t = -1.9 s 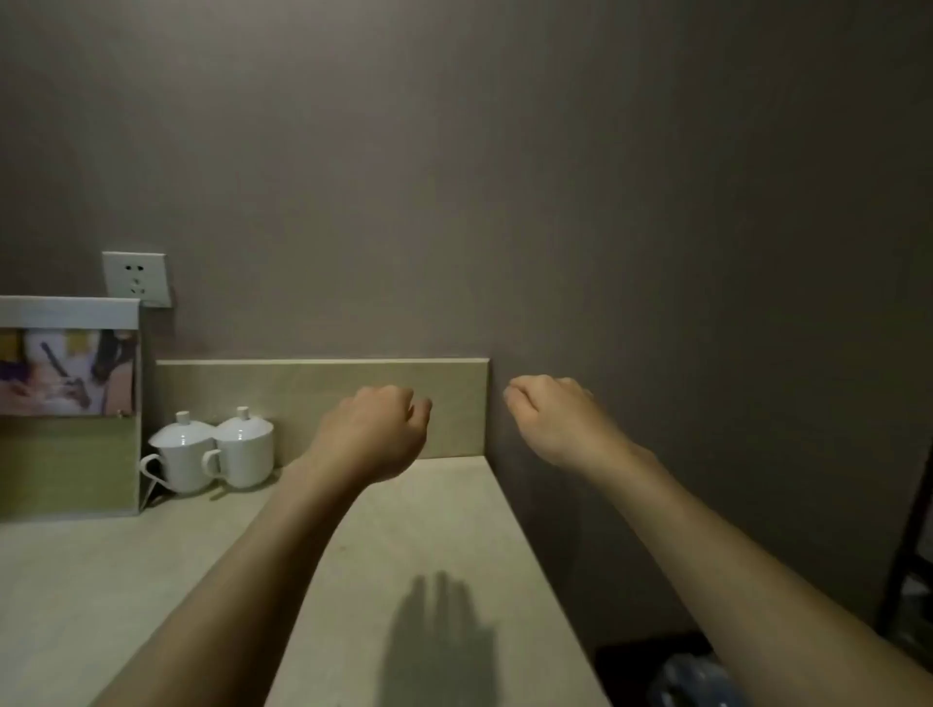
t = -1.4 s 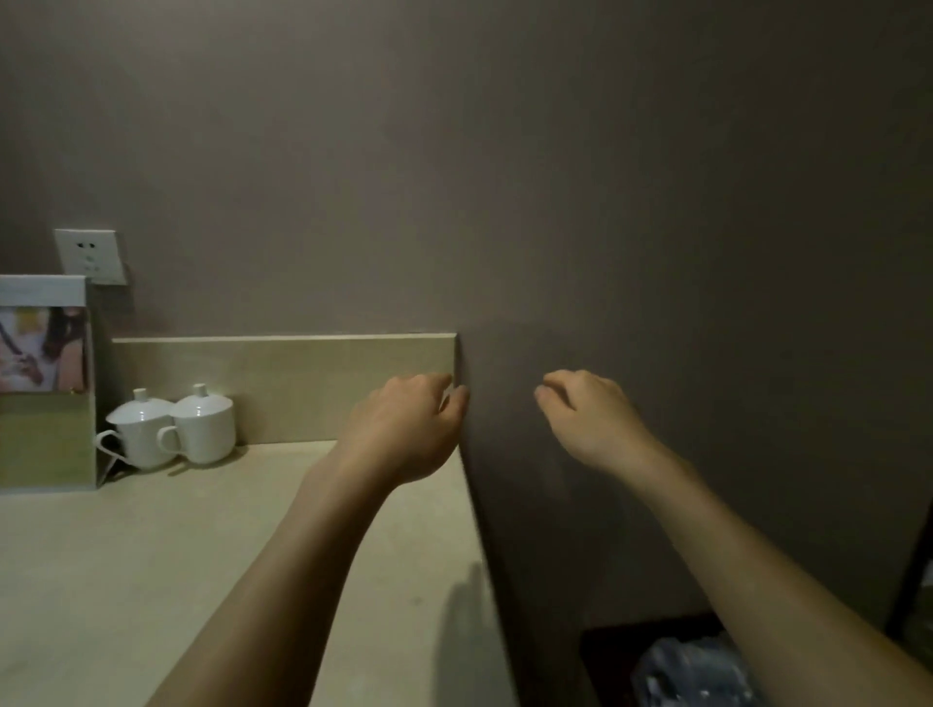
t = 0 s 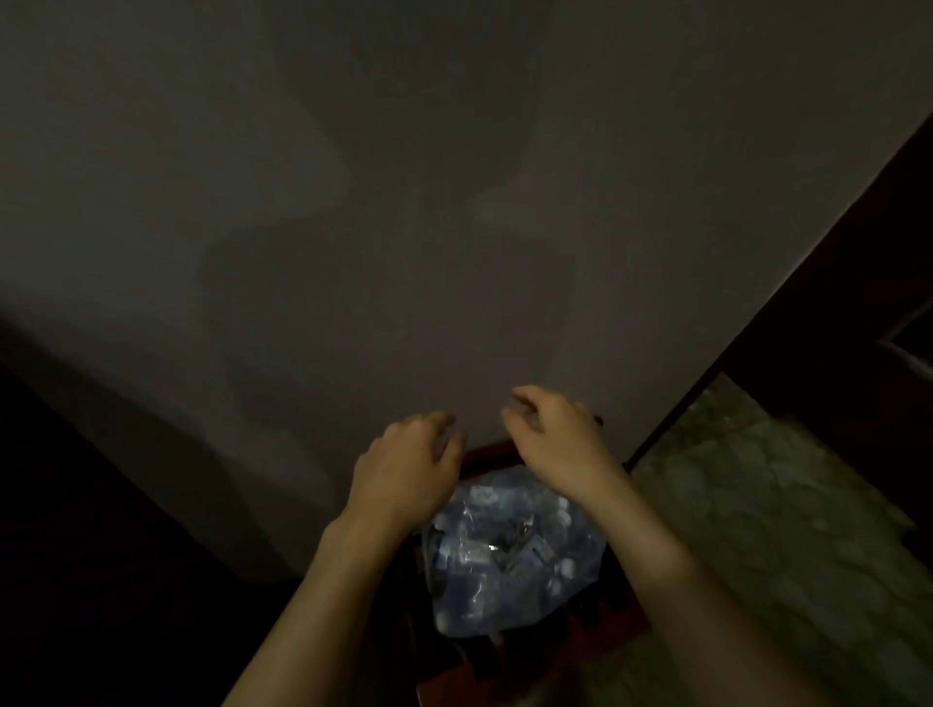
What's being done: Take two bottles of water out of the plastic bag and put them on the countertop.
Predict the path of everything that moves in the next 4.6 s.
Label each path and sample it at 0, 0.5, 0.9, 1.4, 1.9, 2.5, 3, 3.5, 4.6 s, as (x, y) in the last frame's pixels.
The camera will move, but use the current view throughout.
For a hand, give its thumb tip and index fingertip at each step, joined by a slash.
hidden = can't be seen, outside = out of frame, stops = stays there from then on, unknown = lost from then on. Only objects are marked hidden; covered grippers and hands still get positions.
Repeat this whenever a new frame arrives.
clear water bottle with white cap: (528, 563) (528, 563) (528, 563) (531, 551) (534, 547) (530, 563) (513, 507) (479, 510) (462, 533)
left hand: (462, 431)/(456, 410) (476, 533)/(475, 532) (465, 552)/(468, 551) (474, 559)/(471, 542) (490, 559)/(489, 547) (508, 532)/(506, 548) (542, 509)/(528, 514) (493, 512)/(494, 509) (473, 539)/(472, 530)
right hand: (503, 403)/(510, 385) (523, 496)/(523, 492) (526, 535)/(523, 543) (507, 560)/(520, 568) (496, 537)/(517, 569) (517, 538)/(521, 554) (495, 566)/(531, 521) (516, 522)/(517, 521) (497, 541)/(525, 521)

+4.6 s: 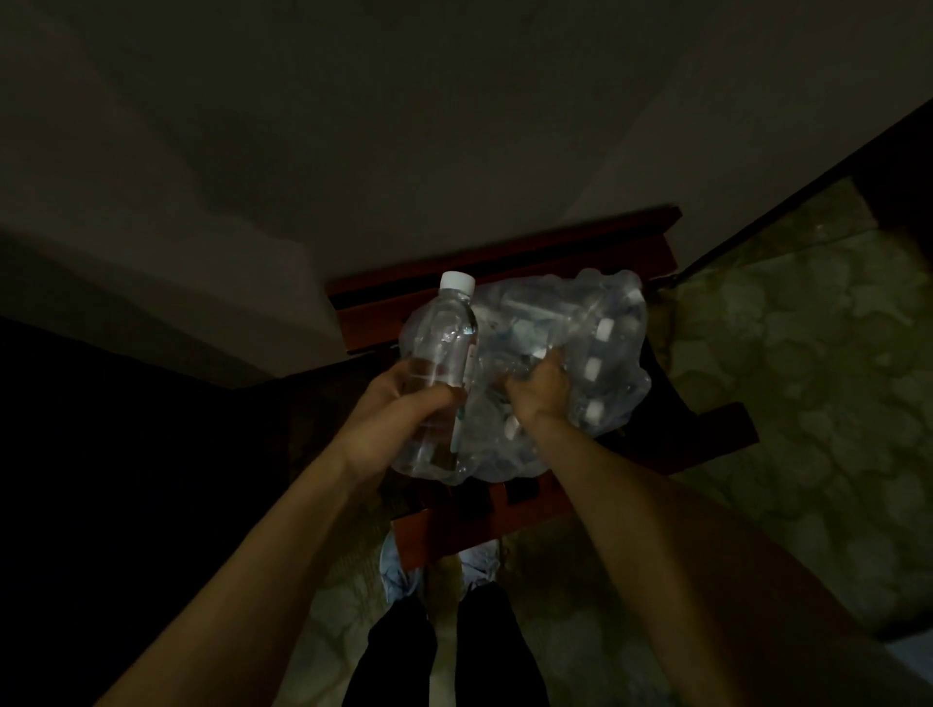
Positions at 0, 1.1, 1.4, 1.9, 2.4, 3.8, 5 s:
clear water bottle with white cap: (442, 376) (463, 319) (217, 132) hidden hidden hidden hidden
clear water bottle with white cap: (518, 357) (600, 338) hidden hidden hidden hidden hidden
left hand: (458, 387)/(460, 371) (488, 317)/(479, 285) (337, 119)/(333, 86) unknown
right hand: (501, 374)/(545, 349) (557, 341)/(562, 346) (449, 296)/(453, 173) unknown

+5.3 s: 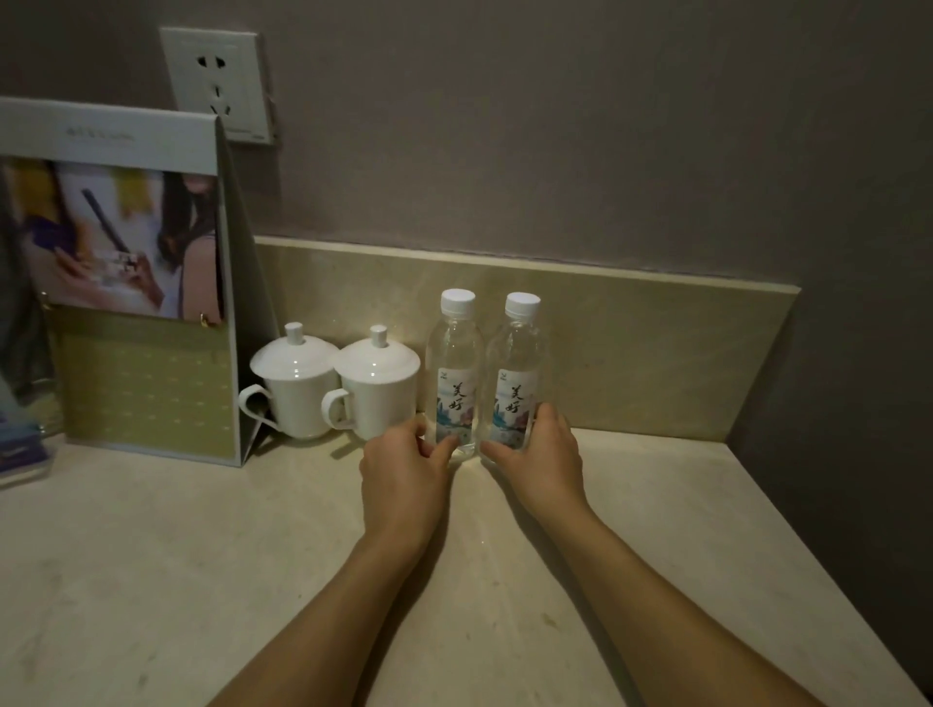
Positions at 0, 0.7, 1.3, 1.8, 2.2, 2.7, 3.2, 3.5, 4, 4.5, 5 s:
left hand: (454, 434)/(447, 449) (445, 413)/(434, 437) (443, 409)/(441, 423) (444, 412)/(443, 423) (458, 417)/(455, 426) (524, 425)/(528, 436) outside outside outside outside outside
right hand: (481, 439)/(520, 415) (475, 424)/(514, 402) (475, 422)/(513, 403) (477, 421)/(512, 401) (483, 414)/(519, 399) (587, 436)/(571, 462) outside outside outside outside outside

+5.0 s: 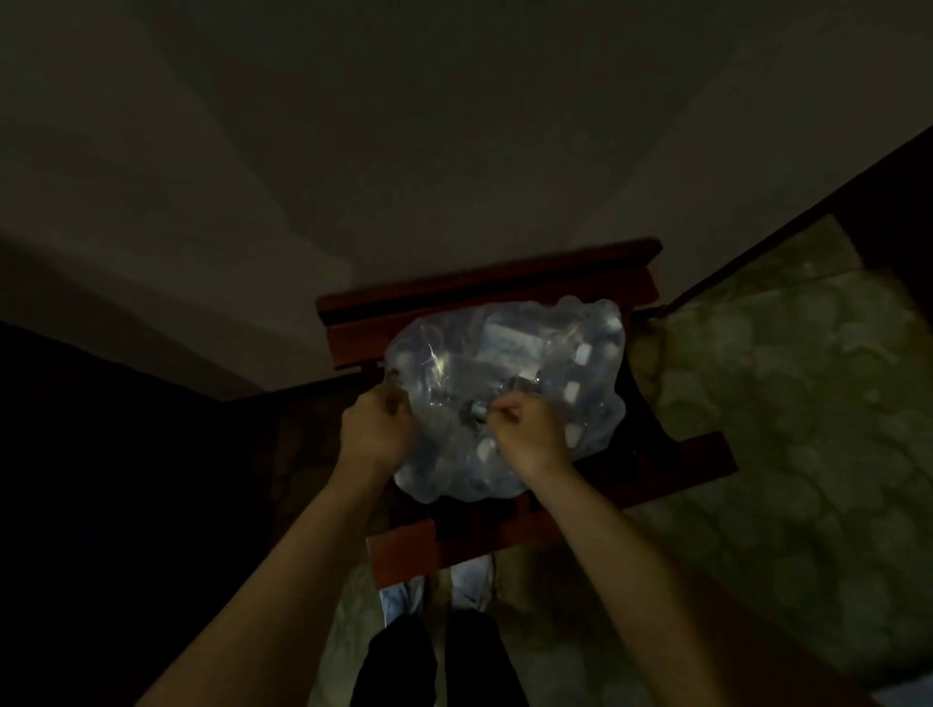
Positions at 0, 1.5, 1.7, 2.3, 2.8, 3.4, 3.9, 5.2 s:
clear water bottle with white cap: hidden (540, 389) (524, 376) (455, 337) (436, 367) (435, 390) (455, 423) (212, 337)
clear water bottle with white cap: hidden hidden hidden hidden hidden hidden (549, 423) (335, 271)
left hand: (400, 398)/(411, 409) (547, 435)/(529, 341) (547, 400)/(518, 340) (488, 332)/(432, 295) (446, 342)/(432, 326) (447, 369)/(431, 345) (462, 379)/(453, 378) (121, 264)/(259, 272)
right hand: (491, 412)/(483, 412) (536, 372)/(567, 380) (520, 354)/(541, 354) (520, 349)/(516, 365) (483, 409)/(497, 392) (473, 414)/(502, 387) (531, 393)/(540, 408) (348, 422)/(320, 348)

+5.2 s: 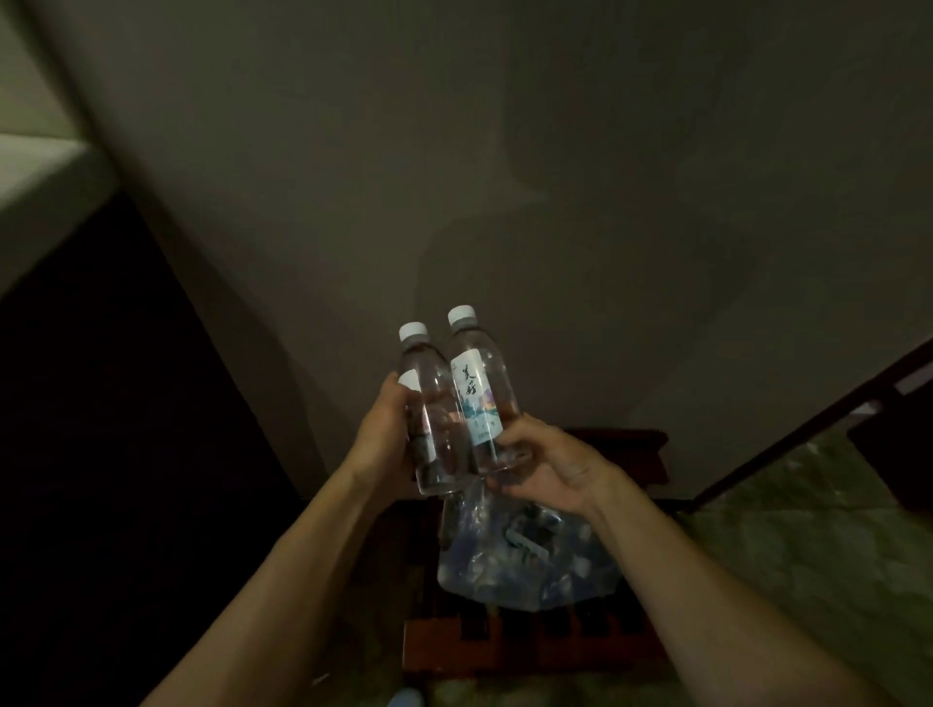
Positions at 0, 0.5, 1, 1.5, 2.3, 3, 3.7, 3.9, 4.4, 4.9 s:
clear water bottle with white cap: (429, 411) (311, 323) outside outside outside outside outside outside outside outside
clear water bottle with white cap: (485, 394) (386, 314) (13, 176) outside outside outside outside outside outside outside
left hand: (420, 380)/(446, 392) (327, 308)/(312, 293) outside unknown
right hand: (484, 439)/(466, 423) (367, 353)/(384, 331) outside/(83, 228) outside outside outside outside outside outside outside

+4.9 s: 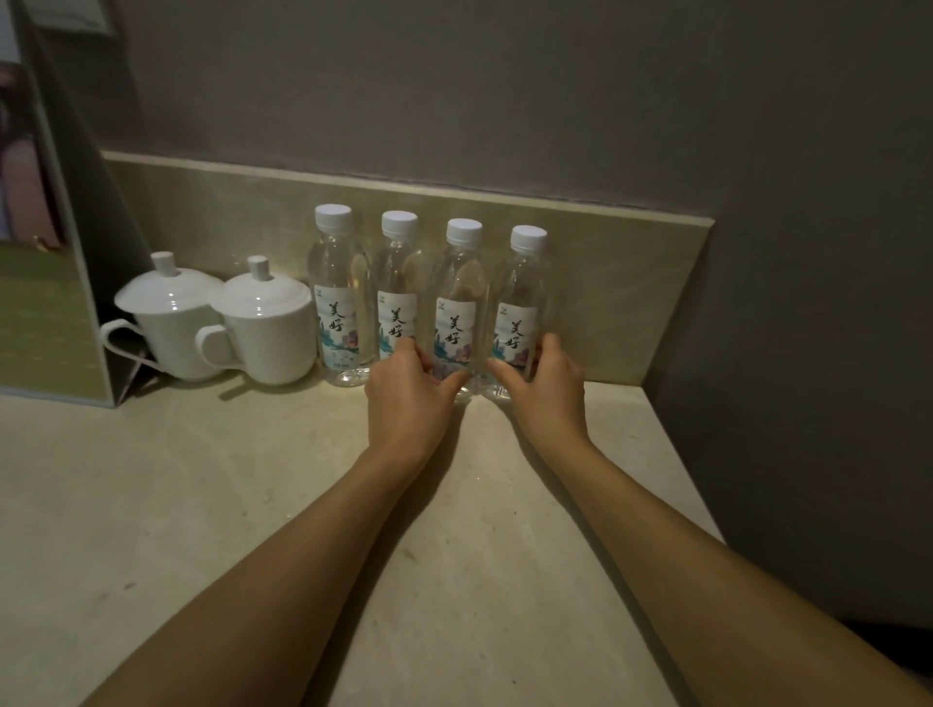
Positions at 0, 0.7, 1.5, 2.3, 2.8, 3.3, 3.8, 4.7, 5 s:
left hand: (466, 368)/(436, 364) (468, 365)/(451, 369) (486, 353)/(492, 374) outside outside outside outside outside outside
right hand: (486, 354)/(521, 346) (493, 353)/(520, 344) (528, 362)/(534, 373) outside outside outside outside outside outside

